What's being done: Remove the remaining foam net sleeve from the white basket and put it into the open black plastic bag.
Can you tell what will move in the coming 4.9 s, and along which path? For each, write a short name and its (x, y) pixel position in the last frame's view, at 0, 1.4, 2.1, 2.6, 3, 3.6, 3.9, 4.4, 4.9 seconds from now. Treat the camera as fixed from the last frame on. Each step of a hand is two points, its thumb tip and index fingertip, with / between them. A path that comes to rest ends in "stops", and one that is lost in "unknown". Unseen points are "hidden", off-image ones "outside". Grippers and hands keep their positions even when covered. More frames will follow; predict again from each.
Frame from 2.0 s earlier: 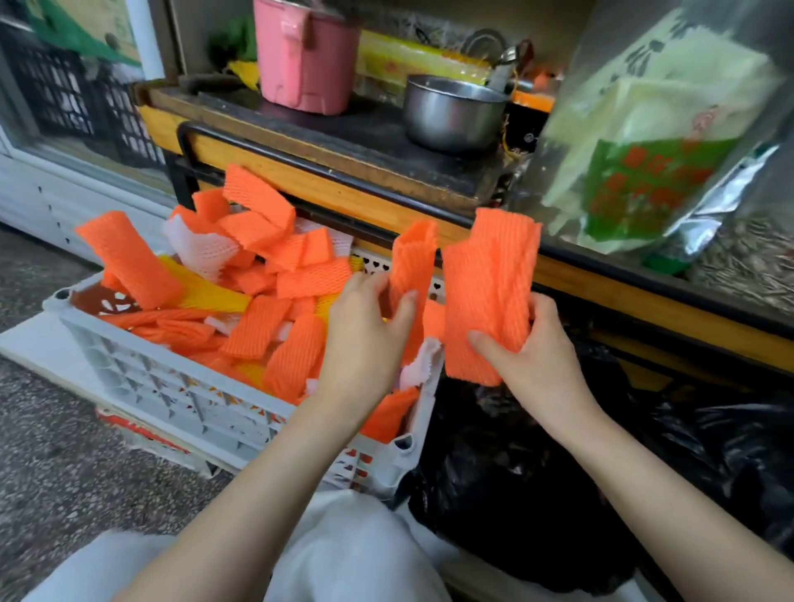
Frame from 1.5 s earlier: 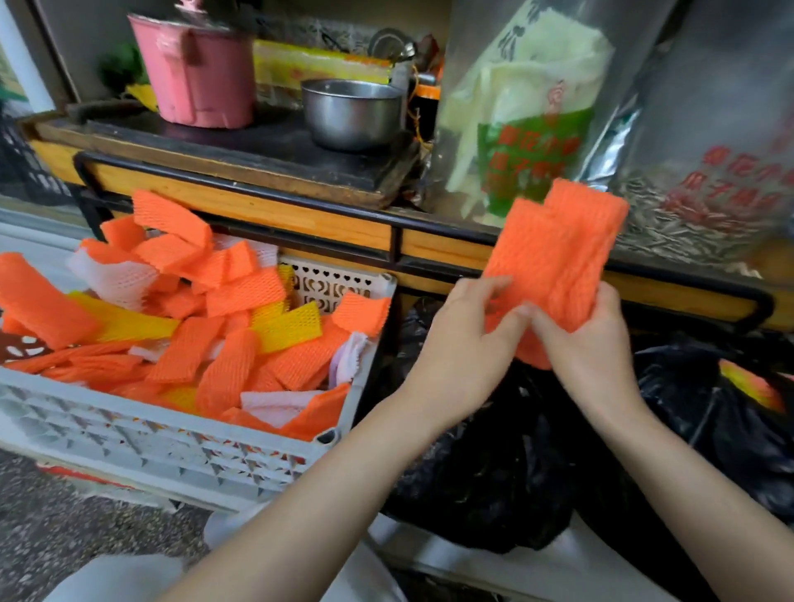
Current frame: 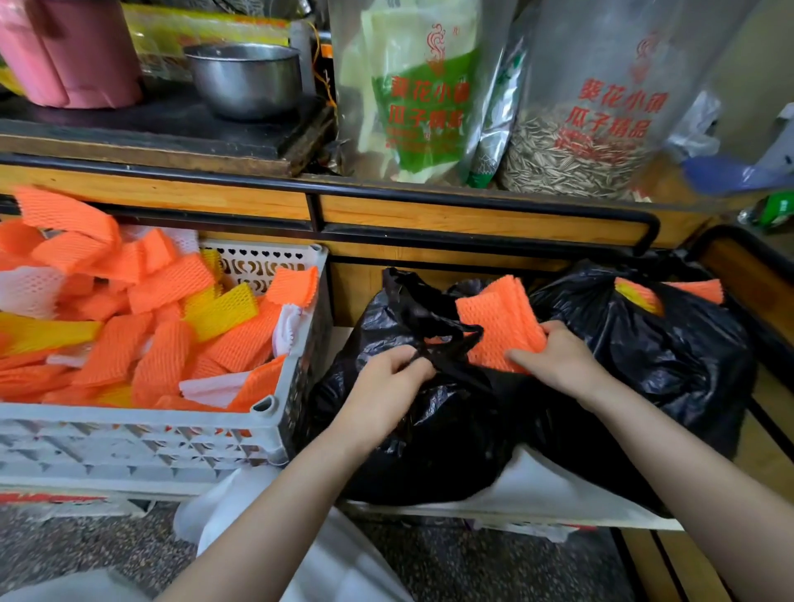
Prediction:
bunch of orange foam net sleeves: (500, 325) (441, 355) stops
black plastic bag: (422, 416) (433, 369) (355, 317) stops
bunch of yellow, orange and white foam net sleeves: (223, 313) (223, 313) (223, 313) (223, 313) (200, 325) (102, 280) (76, 289) (78, 321) (72, 319)
left hand: (435, 363)/(419, 381) (406, 229)/(395, 231) (313, 284)/(304, 290) (172, 344)/(144, 328) (172, 332)/(144, 324) (93, 281)/(94, 289) (93, 290)/(74, 299) (79, 327)/(62, 330) (18, 298)/(78, 316)
right hand: (504, 350)/(532, 328) (557, 228)/(555, 240) (346, 257)/(341, 235) (214, 303)/(218, 270) (230, 327)/(238, 305) (133, 294)/(143, 284) (130, 333)/(118, 314) (186, 371)/(195, 366) (127, 342)/(104, 330)

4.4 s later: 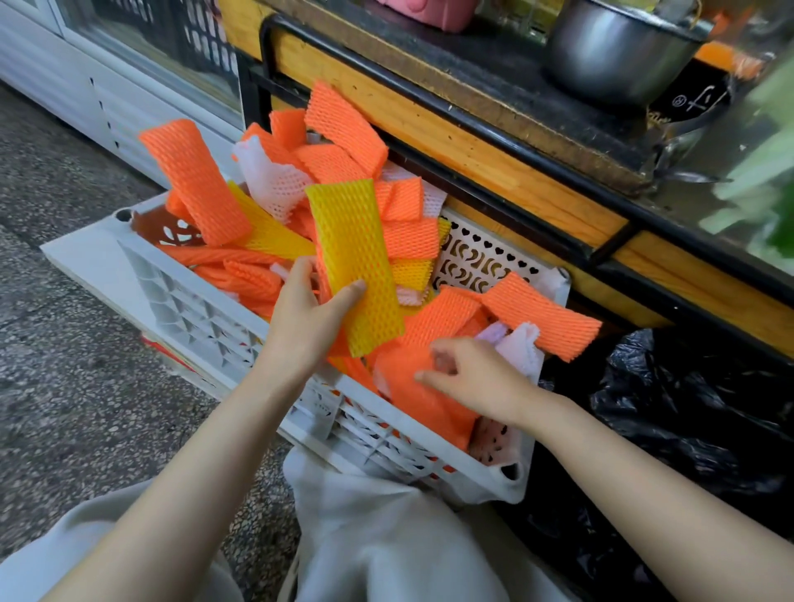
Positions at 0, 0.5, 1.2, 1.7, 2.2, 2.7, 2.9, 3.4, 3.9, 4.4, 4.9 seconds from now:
black plastic bag: (670, 434) (670, 434) (670, 434) (670, 434) (670, 434) (670, 434) (670, 434) (670, 434) (670, 434) (651, 529) (701, 554)
bunch of yellow, orange and white foam net sleeves: (354, 263) (364, 266) (346, 264) (344, 251) (338, 246) (416, 259) (443, 254) (747, 251) (760, 254) outside (758, 443)
left hand: (356, 272)/(339, 268) (347, 229)/(356, 258) (343, 278)/(330, 263) (340, 265)/(323, 250) (329, 256)/(305, 238) (413, 298)/(393, 263) (422, 264)/(433, 232) outside outside outside outside
right hand: (415, 362)/(435, 368) (407, 321)/(403, 303) (416, 407)/(420, 382) (389, 371)/(390, 361) (409, 336)/(429, 306) (426, 290)/(454, 260) (455, 296)/(463, 249) (780, 345)/outside outside outside outside

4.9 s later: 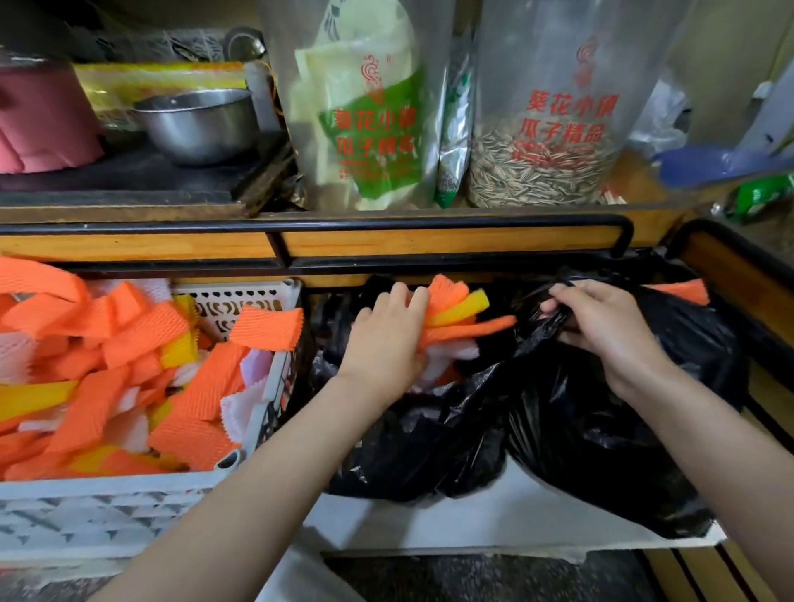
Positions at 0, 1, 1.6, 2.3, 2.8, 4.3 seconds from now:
black plastic bag: (422, 422) (268, 357) stops
bunch of yellow, orange and white foam net sleeves: (449, 320) (493, 355) stops
stack of orange foam net sleeves: hidden (185, 380) (235, 344) (130, 340) outside outside
left hand: (435, 345)/(420, 302) (295, 382)/(298, 373) (240, 386)/(222, 363) (147, 351)/(122, 346) outside outside
right hand: (550, 284)/(544, 302) (334, 315)/(328, 277) (265, 351)/(268, 320) (145, 335)/(151, 313) (44, 370)/(29, 352) outside

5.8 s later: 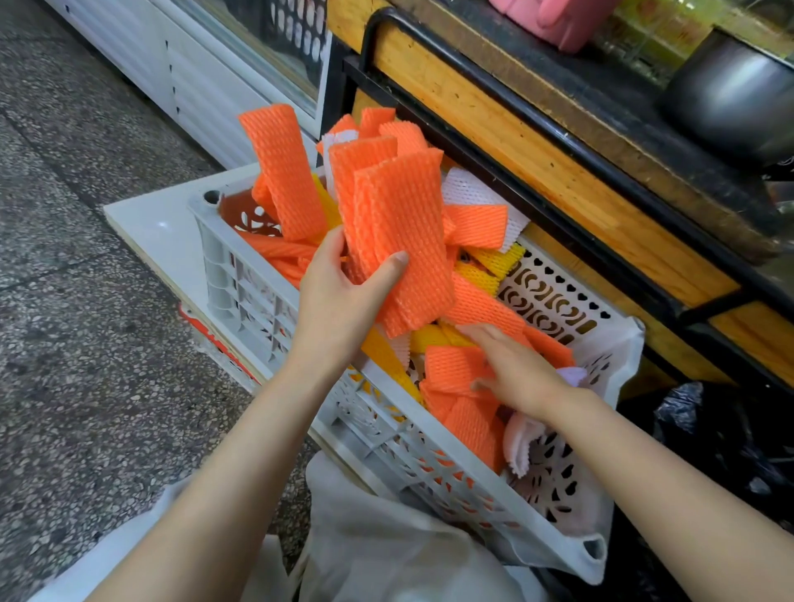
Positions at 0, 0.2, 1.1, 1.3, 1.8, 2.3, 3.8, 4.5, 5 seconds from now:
black plastic bag: (707, 465) (707, 465) (707, 465) (707, 465) (707, 465) (707, 465) (707, 601) (666, 578) (680, 538)
stack of orange foam net sleeves: (397, 236) (407, 245) (434, 259) (444, 263) (565, 373) (668, 437) outside outside (776, 485)
left hand: (405, 250)/(380, 226) (419, 258)/(390, 232) (451, 278)/(417, 245) (463, 285)/(419, 254) (636, 405)/(576, 364) (793, 517)/(700, 424) outside outside outside
right hand: (467, 380)/(451, 319) (470, 419)/(445, 339) (535, 329)/(557, 304) (581, 340)/(607, 314) (661, 432)/(661, 410) outside outside outside outside

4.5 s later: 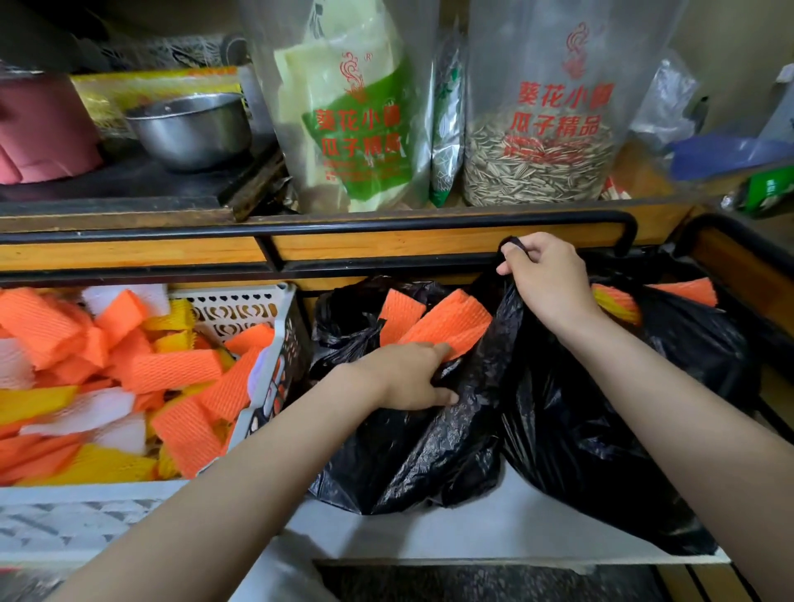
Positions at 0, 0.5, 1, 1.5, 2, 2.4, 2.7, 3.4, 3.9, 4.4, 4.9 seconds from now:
black plastic bag: (416, 422) (397, 392) stops
stack of orange foam net sleeves: (440, 323) (266, 353) stops
bundle of orange foam net sleeves: (175, 370) (175, 370) (175, 370) (183, 369) (129, 316) (100, 376) (8, 375) outside outside outside outside
left hand: (458, 396)/(452, 349) (325, 372)/(326, 364) (137, 407)/(138, 381) (179, 422)/(189, 393) (84, 350)/(80, 360) (12, 363)/(56, 369) outside outside outside outside outside
right hand: (508, 240)/(502, 254) (369, 290)/(363, 262) (187, 355)/(181, 328) (202, 363)/(212, 362) (148, 317)/(147, 320) (92, 371)/(110, 369) (24, 390)/(42, 400) (5, 461)/(1, 438) (15, 374)/(22, 363) outside (34, 396)/(21, 373)

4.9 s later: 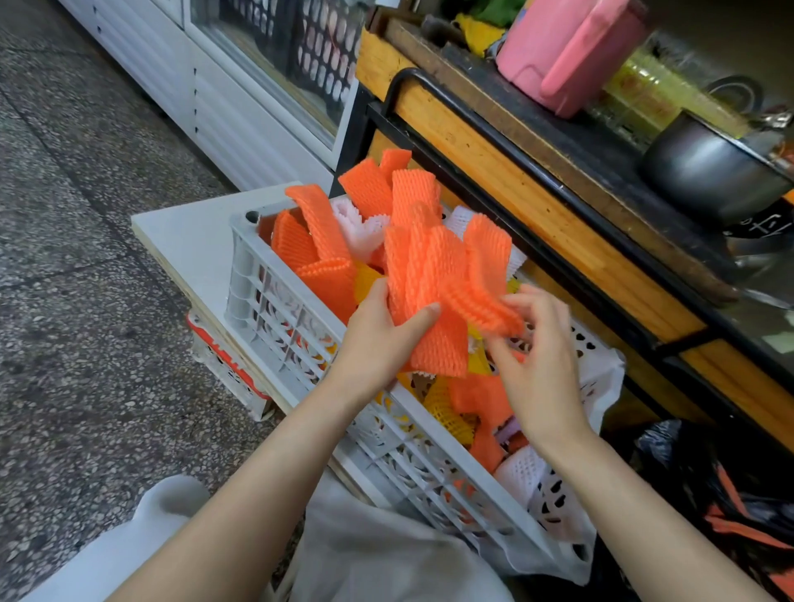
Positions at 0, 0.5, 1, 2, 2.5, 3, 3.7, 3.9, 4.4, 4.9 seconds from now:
black plastic bag: (701, 509) (701, 509) (701, 509) (701, 509) (701, 509) (701, 509) outside outside outside outside
bundle of orange foam net sleeves: (437, 285) (458, 300) (449, 289) (487, 335) (596, 406) outside outside outside outside outside
left hand: (436, 297)/(421, 283) (469, 335)/(430, 282) (436, 295)/(411, 260) (519, 371)/(460, 302) (573, 413)/(547, 363) outside outside outside outside (489, 341)/(479, 322)
right hand: (483, 327)/(495, 301) (504, 329)/(504, 315) (528, 319)/(514, 307) (505, 349)/(488, 326) (589, 428)/(554, 386) outside outside outside outside (595, 356)/(593, 319)

